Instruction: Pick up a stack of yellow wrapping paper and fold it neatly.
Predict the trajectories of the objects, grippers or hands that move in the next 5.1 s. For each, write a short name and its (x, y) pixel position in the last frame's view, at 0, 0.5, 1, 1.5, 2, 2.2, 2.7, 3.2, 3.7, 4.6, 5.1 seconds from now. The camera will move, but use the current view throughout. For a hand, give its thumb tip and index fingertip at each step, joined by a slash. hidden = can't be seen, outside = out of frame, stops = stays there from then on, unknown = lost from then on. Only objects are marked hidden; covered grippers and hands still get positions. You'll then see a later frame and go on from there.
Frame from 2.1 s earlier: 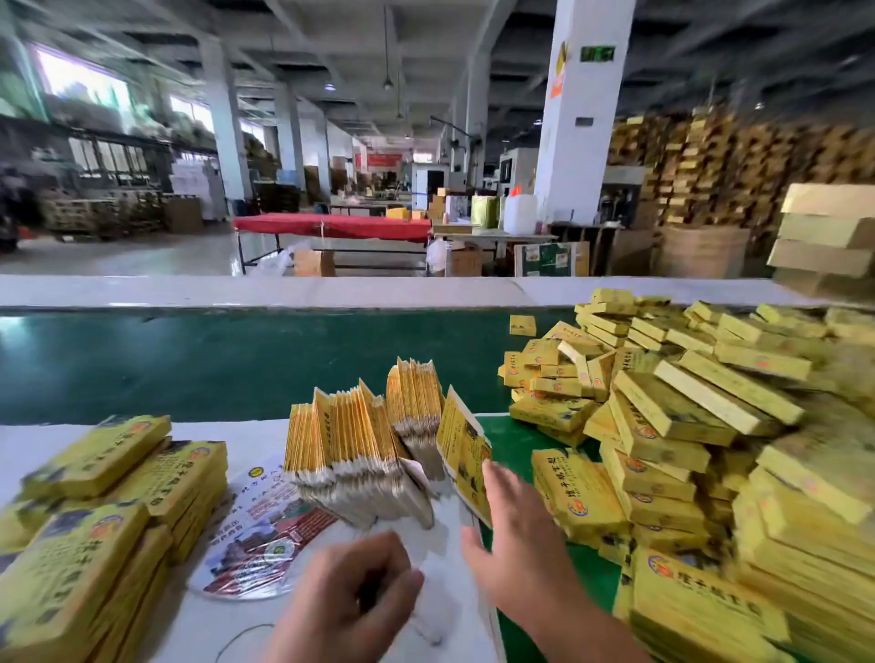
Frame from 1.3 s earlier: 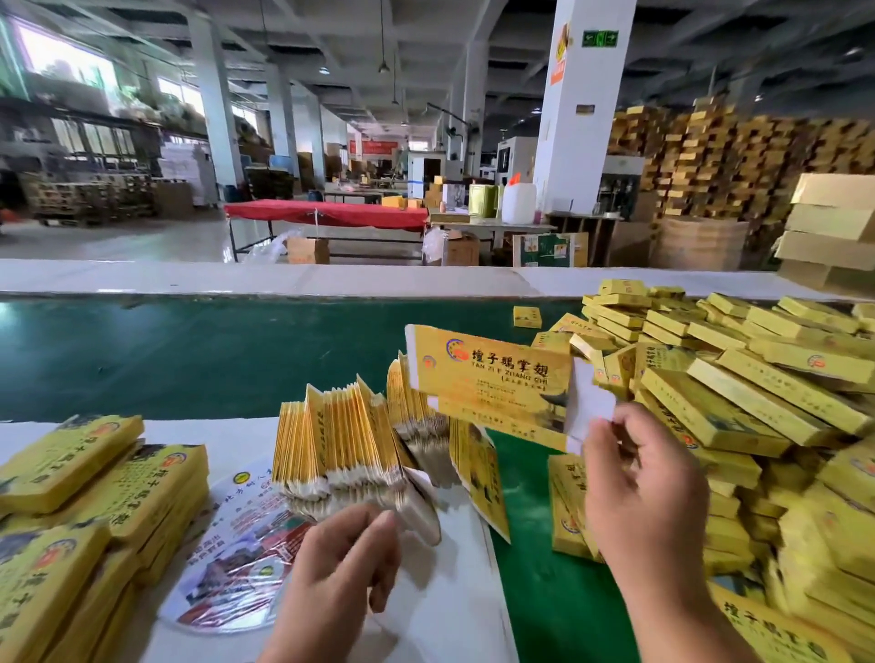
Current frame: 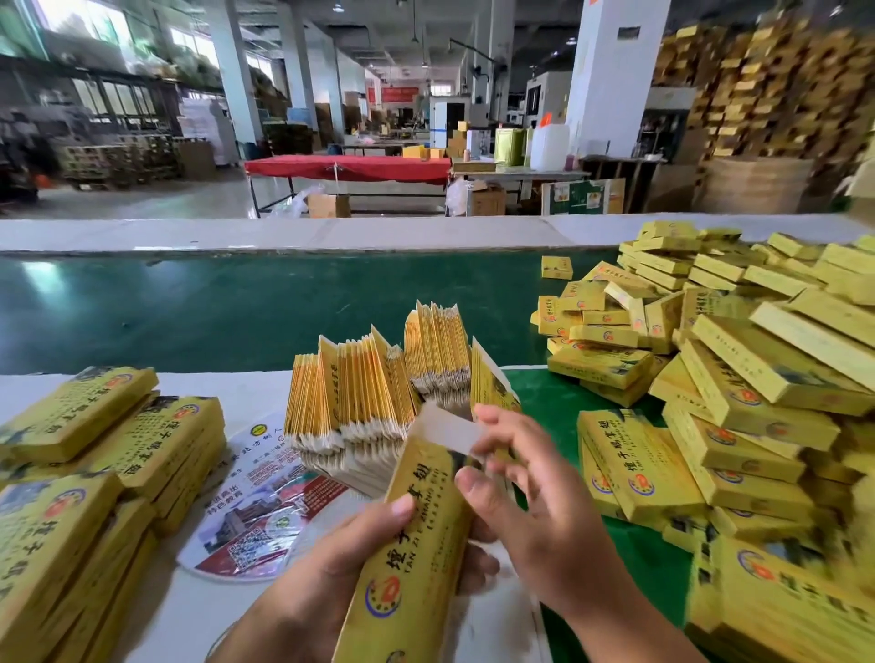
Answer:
yellow printed paper carton: (414, 540) (426, 518) (434, 529) (449, 524) (452, 541) (448, 543) (456, 568) (445, 567) (447, 574) (445, 503) (446, 503)
left hand: (423, 544)/(487, 528) (436, 492)/(448, 480) (396, 456)/(415, 508) (447, 494)/(452, 484) (448, 502)/(455, 469) (452, 508)/(424, 433) (446, 511)/(413, 532) (444, 511)/(432, 465) (427, 481)/(427, 496) (517, 583)/(450, 467) (480, 576)/(435, 460)
right hand: (463, 474)/(462, 459) (447, 478)/(443, 502) (458, 464)/(480, 528) (473, 462)/(468, 437) (471, 472)/(488, 503) (472, 472)/(495, 514) (462, 479)/(487, 523) (454, 496)/(442, 451) (452, 502)/(442, 482) (467, 467)/(466, 474) (473, 463)/(464, 472)

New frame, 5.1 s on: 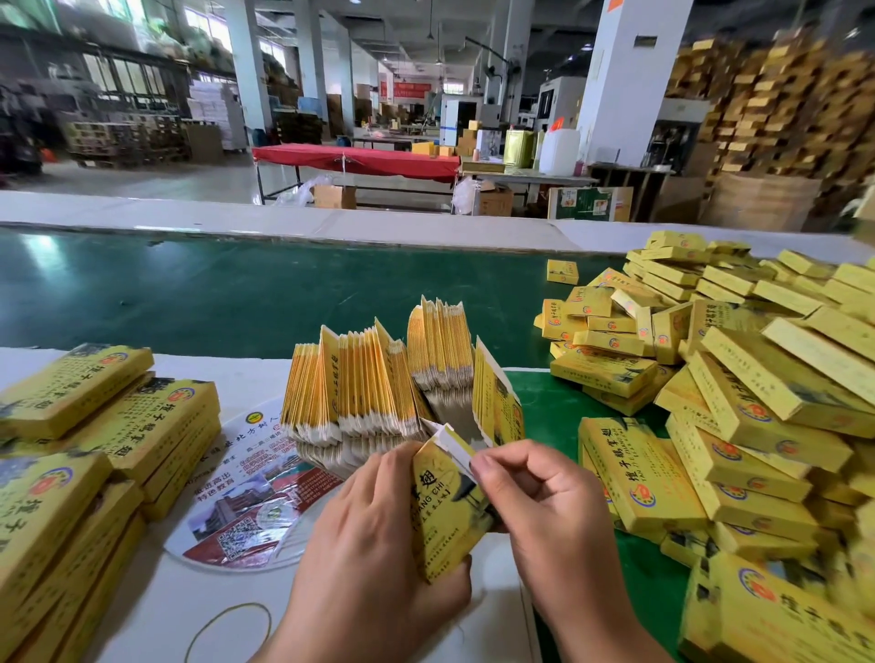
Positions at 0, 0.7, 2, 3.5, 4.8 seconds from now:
yellow printed paper carton: (446, 503) (430, 502) (427, 516) (434, 530) (441, 499)
left hand: (475, 580)/(435, 458) (489, 565)/(420, 421) (417, 503)/(377, 451) (417, 492)/(417, 463) (469, 552)/(428, 438)
right hand: (474, 464)/(465, 472) (456, 481)/(443, 453) (448, 507)/(459, 456) (460, 500)/(458, 469) (468, 464)/(463, 479)

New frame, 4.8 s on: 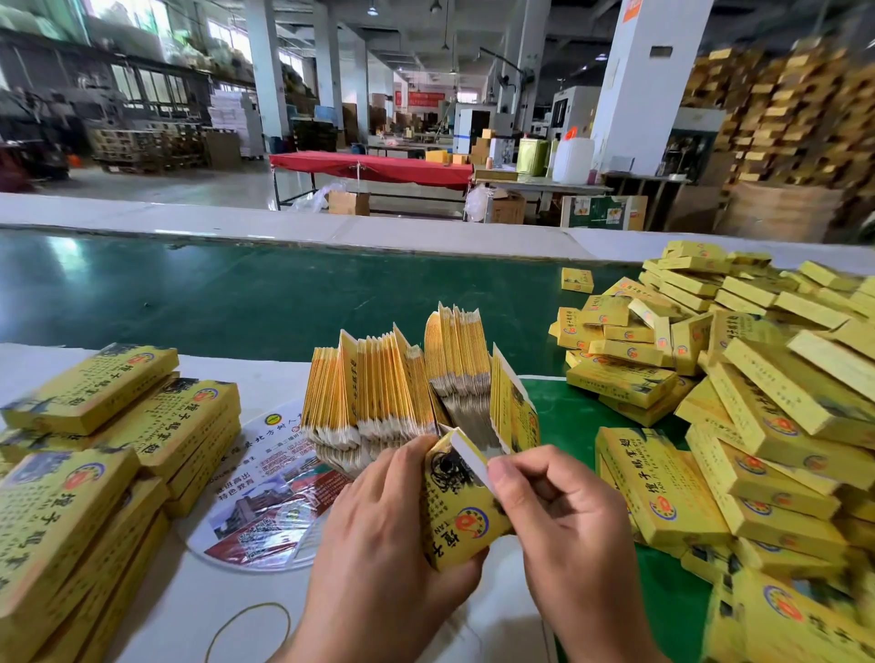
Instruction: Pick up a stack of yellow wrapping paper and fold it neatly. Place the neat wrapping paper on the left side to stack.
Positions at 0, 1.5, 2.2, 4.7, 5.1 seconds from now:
yellow printed paper carton: (459, 503) (471, 524) outside hidden hidden
yellow printed paper carton: (514, 406) (514, 406) (514, 406) (463, 555) (441, 556)
left hand: (487, 557)/(446, 442) (451, 498)/(463, 439) outside unknown
right hand: (488, 469)/(482, 484) (497, 475)/(493, 466) (493, 478)/(476, 488) (527, 451)/(515, 406) (497, 483)/(499, 487)

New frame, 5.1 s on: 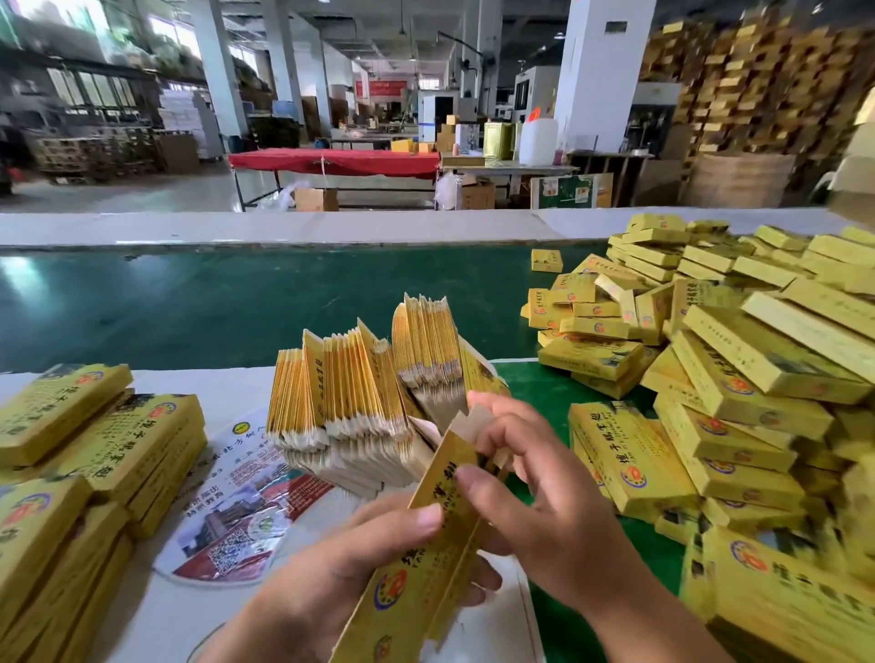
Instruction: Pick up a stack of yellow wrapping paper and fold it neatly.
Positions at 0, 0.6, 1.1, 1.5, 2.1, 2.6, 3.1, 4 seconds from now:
yellow printed paper carton: (421, 550) (418, 514) (441, 508) (451, 526) (456, 522) (455, 543) (465, 556) (449, 572)
left hand: (440, 557)/(457, 625) (446, 524)/(471, 485) (432, 468)/(464, 487) (417, 456)/(444, 498) (437, 469)/(457, 467) (446, 493)/(427, 425) (444, 485)/(425, 483) (442, 483)/(422, 471)
right hand: (464, 473)/(469, 475) (463, 455)/(441, 453) (471, 444)/(477, 492) (482, 438)/(496, 504) (470, 454)/(468, 413) (481, 456)/(492, 492) (467, 469)/(479, 466) (480, 450)/(453, 459)

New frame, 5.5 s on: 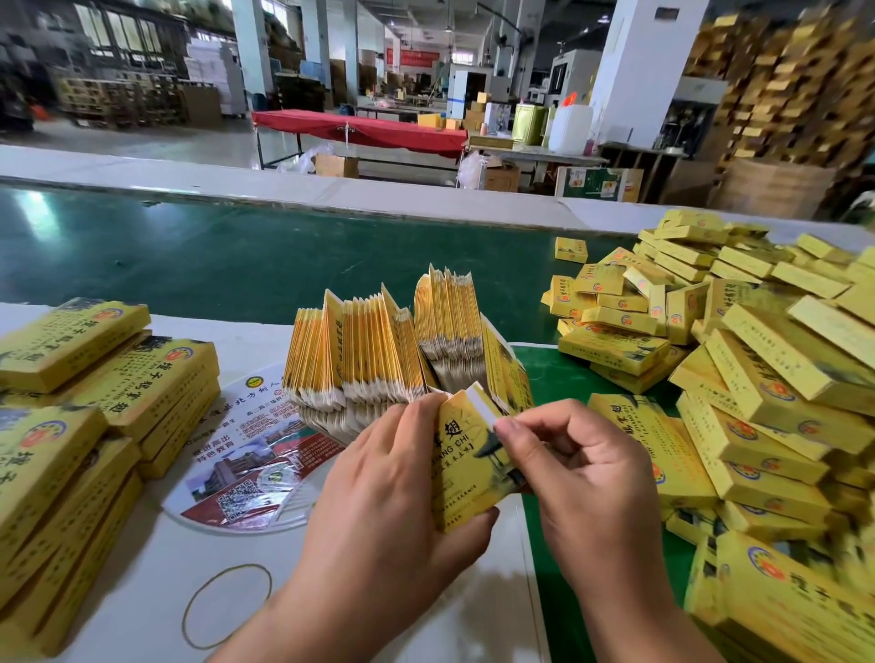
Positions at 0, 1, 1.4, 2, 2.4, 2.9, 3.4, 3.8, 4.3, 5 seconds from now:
yellow printed paper carton: (473, 458) (501, 470) (461, 471) (463, 476) (461, 485) (457, 470) (458, 483) (459, 486) (459, 460) (446, 457)
left hand: (505, 524)/(452, 408) (487, 485)/(487, 429) (452, 463)/(454, 426) (440, 465)/(436, 410) (456, 463)/(443, 457) (438, 452)/(424, 347) (443, 447)/(441, 421) (441, 437)/(440, 420) (504, 518)/(465, 403) (488, 488)/(438, 388)
right hand: (502, 420)/(502, 431) (510, 426)/(501, 450) (493, 442)/(509, 401) (475, 460)/(478, 441) (472, 461)/(491, 482) (488, 449)/(516, 364) (493, 446)/(488, 420) (488, 444)/(496, 432) (476, 437)/(486, 437) (469, 432)/(461, 398)

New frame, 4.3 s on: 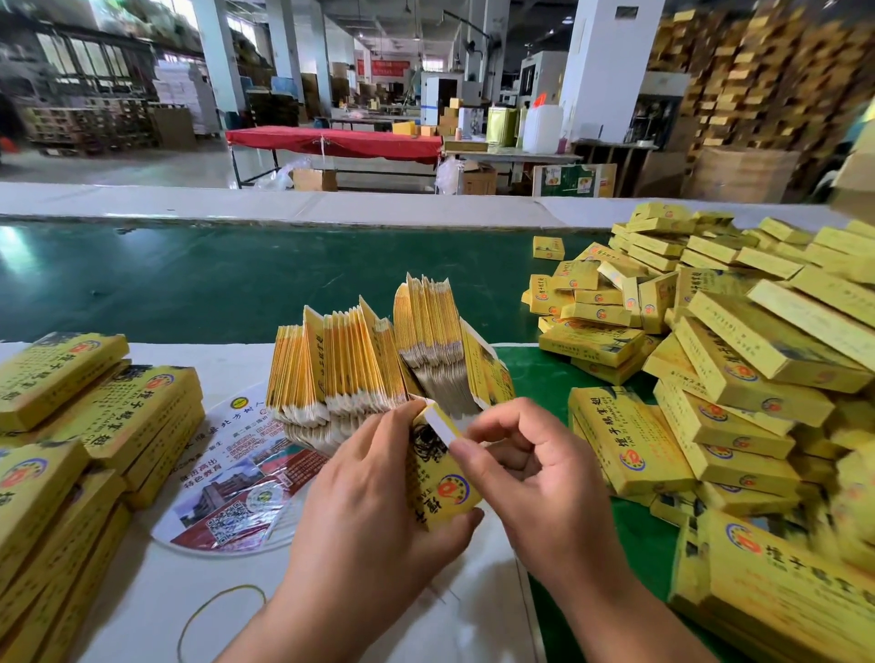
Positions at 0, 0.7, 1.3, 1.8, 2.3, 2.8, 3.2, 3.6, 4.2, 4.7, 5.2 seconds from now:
yellow printed paper carton: (440, 468) (428, 466) (418, 461) (431, 461) (419, 459) (416, 474) (421, 477) (420, 477) (418, 475) (416, 502) (473, 457)
left hand: (489, 522)/(444, 411) (471, 493)/(417, 398) (462, 478)/(405, 393) (472, 495)/(418, 400) (462, 473)/(411, 390) (453, 475)/(436, 425) (449, 483)/(428, 456) (451, 483)/(440, 458) (446, 470)/(432, 436) (436, 462)/(438, 436) (438, 473)/(443, 470)
right hand: (456, 443)/(465, 443) (447, 439)/(439, 406) (453, 451)/(441, 413) (462, 441)/(445, 427) (450, 453)/(435, 411) (442, 462)/(426, 418) (451, 460)/(427, 426) (451, 457)/(431, 427) (442, 456)/(429, 412) (457, 453)/(441, 427) (536, 391)/(527, 385)

